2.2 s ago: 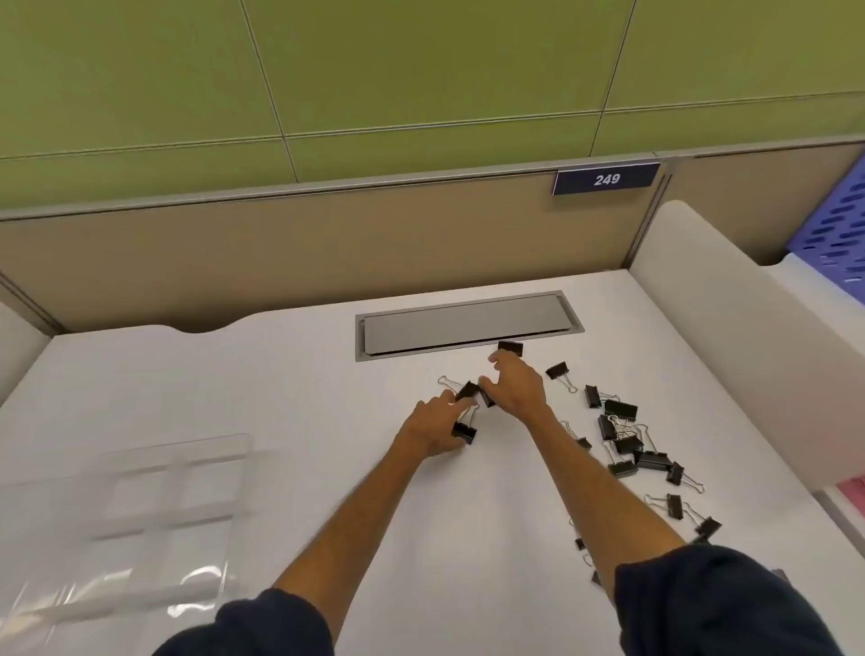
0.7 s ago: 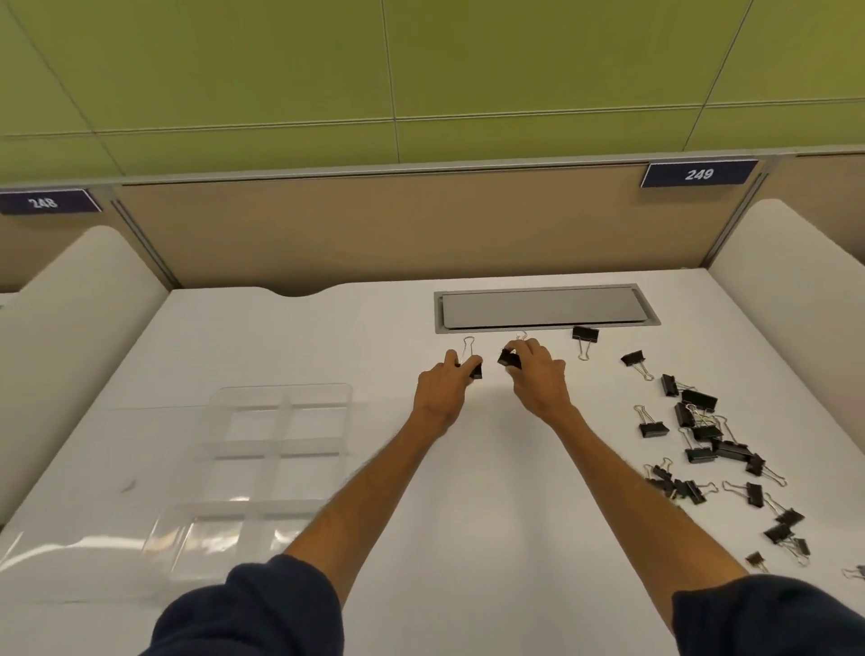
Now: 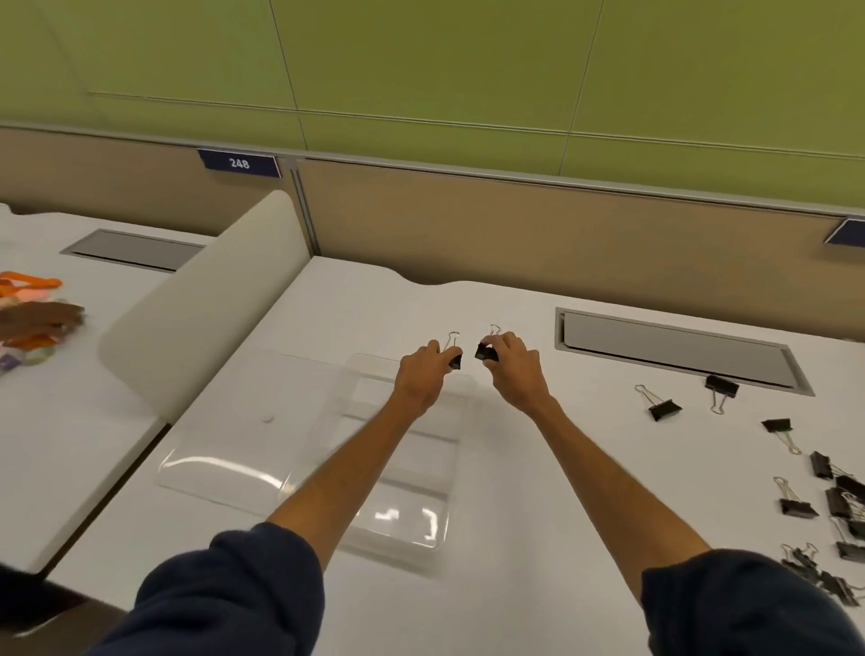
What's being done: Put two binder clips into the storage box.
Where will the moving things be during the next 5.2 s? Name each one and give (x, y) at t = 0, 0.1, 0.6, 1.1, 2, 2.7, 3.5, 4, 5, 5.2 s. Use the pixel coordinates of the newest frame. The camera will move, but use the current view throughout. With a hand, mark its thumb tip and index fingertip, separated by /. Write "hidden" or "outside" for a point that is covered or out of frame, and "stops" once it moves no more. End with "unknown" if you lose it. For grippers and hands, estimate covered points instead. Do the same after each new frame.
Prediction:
black binder clip: (454, 360) (430, 363) (367, 378) (359, 390) (364, 402) stops
black binder clip: (487, 352) (466, 354) (394, 371) (381, 391) (386, 405) stops
left hand: (444, 364)/(455, 353) (420, 368)/(432, 358) (359, 376)/(370, 368) (355, 387)/(366, 375) (366, 373)/(379, 364) (501, 385)/(496, 385) (633, 410)/(626, 398) (677, 414)/(665, 390) (653, 403)/(666, 393) (647, 401)/(662, 391)
right hand: (492, 360)/(487, 344) (473, 361)/(467, 346) (394, 379)/(391, 363) (379, 399)/(379, 383) (426, 380)/(414, 374) (570, 394)/(561, 395) (716, 421)/(710, 411) (730, 395)/(738, 379) (721, 396)/(721, 387) (731, 400)/(723, 388)

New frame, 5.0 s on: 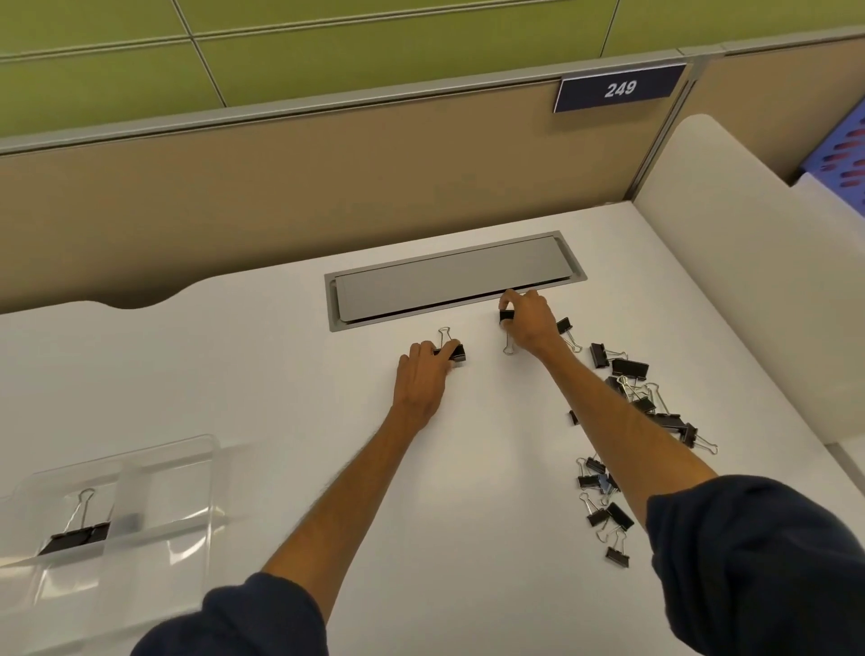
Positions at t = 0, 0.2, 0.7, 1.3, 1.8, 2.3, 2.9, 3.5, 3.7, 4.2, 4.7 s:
black binder clip: (456, 353) (448, 357) (448, 352) (424, 374) (293, 419) (23, 504) outside outside outside outside hidden
black binder clip: (507, 315) (511, 323) (521, 324) (498, 339) (385, 356) (186, 399) (51, 507) (68, 523) (79, 538) hidden hidden
left hand: (441, 360)/(452, 342) (433, 362)/(445, 344) (434, 359)/(436, 340) (405, 374)/(424, 342) (301, 400)/(322, 362) (117, 445)/(131, 419) (8, 536)/(28, 503) (20, 545)/(46, 511) (17, 544)/(44, 511) (39, 521)/(67, 491) (174, 463)/(183, 447)
right hand: (507, 318)/(505, 309) (515, 320)/(506, 309) (524, 324)/(531, 308) (503, 339)/(497, 340) (375, 377)/(391, 360) (190, 431)/(197, 396) (64, 537)/(61, 505) (77, 551)/(77, 525) (71, 548)/(85, 523) (114, 492)/(118, 486) (247, 446)/(244, 451)

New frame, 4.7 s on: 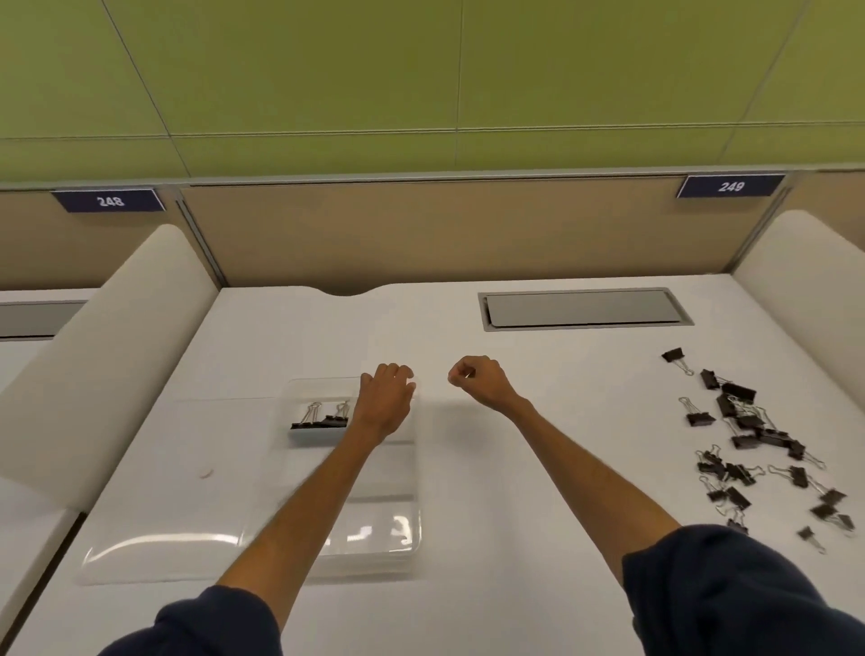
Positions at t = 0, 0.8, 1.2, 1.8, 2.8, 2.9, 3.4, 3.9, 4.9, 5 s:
black binder clip: (673, 356) (673, 356) (673, 356) (675, 354) (669, 380) (669, 383) (673, 371) (652, 359) hidden hidden
large black binder clip: (738, 392) (738, 392) (741, 393) (744, 394) (765, 403) (770, 408) (775, 401) (705, 365) (838, 451) (844, 455)
left hand: (407, 380)/(407, 375) (586, 402)/(587, 385) (633, 386)/(638, 370) (658, 360)/(686, 358) (672, 378)/(671, 370) (672, 381)/(671, 373) (672, 370)/(673, 359) (654, 363)/(652, 351) (772, 441)/(754, 423) (794, 449)/(776, 427)
right hand: (453, 380)/(452, 383) (645, 389)/(643, 392) (735, 386)/(728, 384) (748, 392)/(741, 388) (797, 420)/(767, 398) (787, 419)/(770, 404) (782, 411)/(773, 388) (708, 376)/(701, 353) (837, 459)/(833, 436) (843, 464)/(840, 442)

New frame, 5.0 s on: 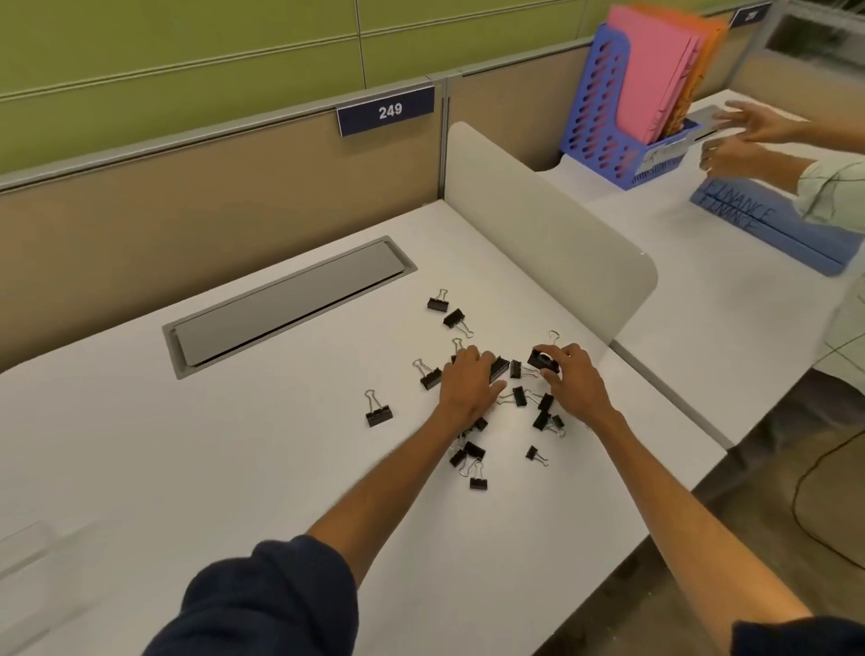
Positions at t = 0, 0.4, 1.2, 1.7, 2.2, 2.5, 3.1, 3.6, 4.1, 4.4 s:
large black binder clip: (543, 360) (545, 378) (449, 352) (286, 379) (83, 479) outside outside stops
large black binder clip: (499, 368) (470, 364) (408, 355) (247, 392) (39, 506) outside outside outside outside outside
left hand: (503, 379)/(489, 360) (488, 385)/(488, 371) (384, 372)/(406, 349) (213, 422)/(234, 391) outside/(8, 504) outside outside outside (16, 588)/(17, 563) (139, 537)/(143, 522)
right hand: (543, 370)/(538, 349) (548, 387)/(539, 365) (452, 364)/(441, 340) (294, 392)/(281, 366) (93, 493)/(79, 463) outside outside outside (102, 522)/(100, 515) (227, 475)/(221, 470)

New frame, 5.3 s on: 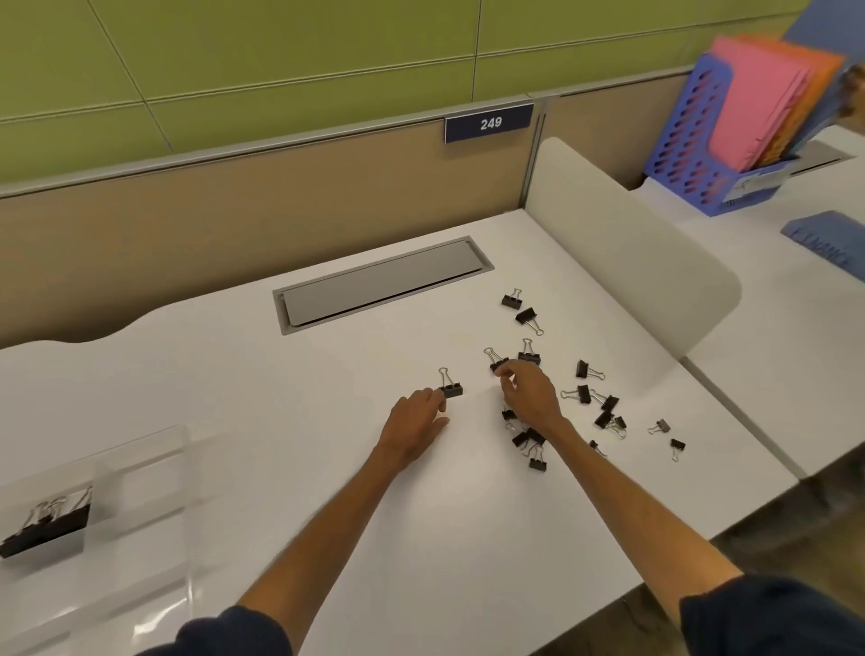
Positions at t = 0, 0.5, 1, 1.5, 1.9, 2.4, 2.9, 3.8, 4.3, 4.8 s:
black binder clip: (451, 391) (452, 381) (450, 388) (396, 389) (310, 398) (177, 428) (117, 482) (124, 508) stops
black binder clip: (499, 365) (497, 368) (479, 377) (430, 383) (342, 384) (220, 407) (142, 464) (144, 501) stops
left hand: (445, 414)/(439, 407) (450, 398)/(451, 370) (442, 392)/(441, 379) (392, 397)/(391, 386) (305, 404)/(306, 393) (170, 436)/(171, 422) (111, 487)/(115, 473) (83, 499)/(108, 484) (191, 452)/(207, 437) (322, 421)/(338, 407)
right hand: (508, 378)/(497, 375) (508, 379)/(491, 362) (485, 386)/(474, 370) (429, 391)/(428, 359) (344, 394)/(338, 362) (219, 417)/(215, 395) (139, 472)/(133, 446) (162, 455)/(148, 453) (276, 424)/(262, 419) (404, 389)/(392, 382)

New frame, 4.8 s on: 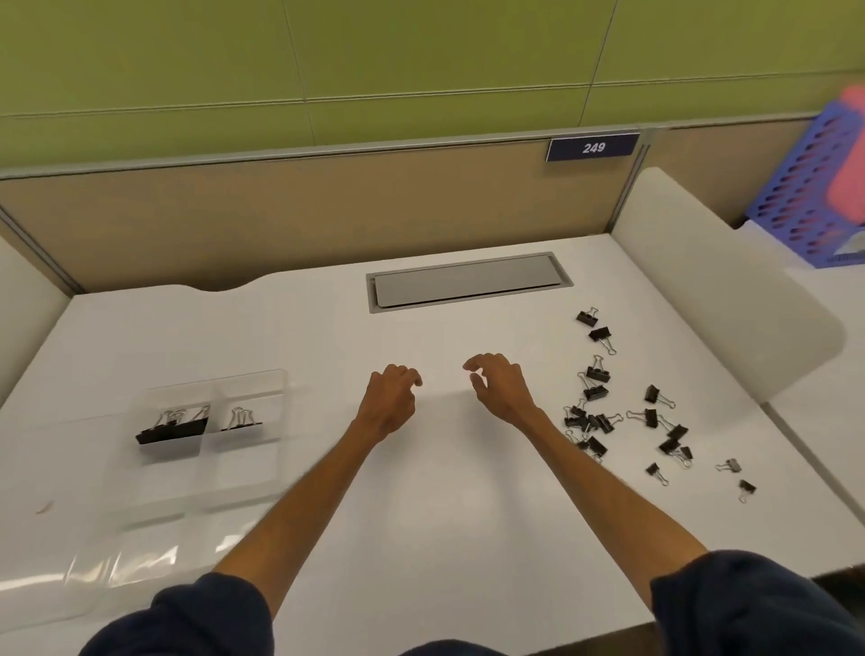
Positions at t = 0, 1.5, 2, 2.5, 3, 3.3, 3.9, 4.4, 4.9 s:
black binder clip: (597, 375) (597, 375) (587, 365) (562, 357) (482, 339) (420, 335) (316, 357) (231, 386) (229, 417)
black binder clip: (600, 334) (600, 334) (612, 342) (617, 342) (525, 307) (465, 313) (361, 341) (272, 363) (242, 417)
left hand: (402, 389)/(416, 381) (591, 361)/(591, 344) (585, 364)/(590, 358) (558, 360)/(559, 351) (476, 342)/(482, 329) (415, 343)/(422, 329) (308, 363)/(317, 350) (220, 392)/(233, 377) (217, 411)/(227, 386)
right hand: (478, 376)/(468, 368) (605, 349)/(613, 324) (614, 349)/(617, 337) (614, 349)/(616, 341) (522, 309)/(522, 301) (463, 322)/(466, 314) (359, 358)/(361, 346) (258, 373)/(266, 363) (258, 408)/(245, 386)

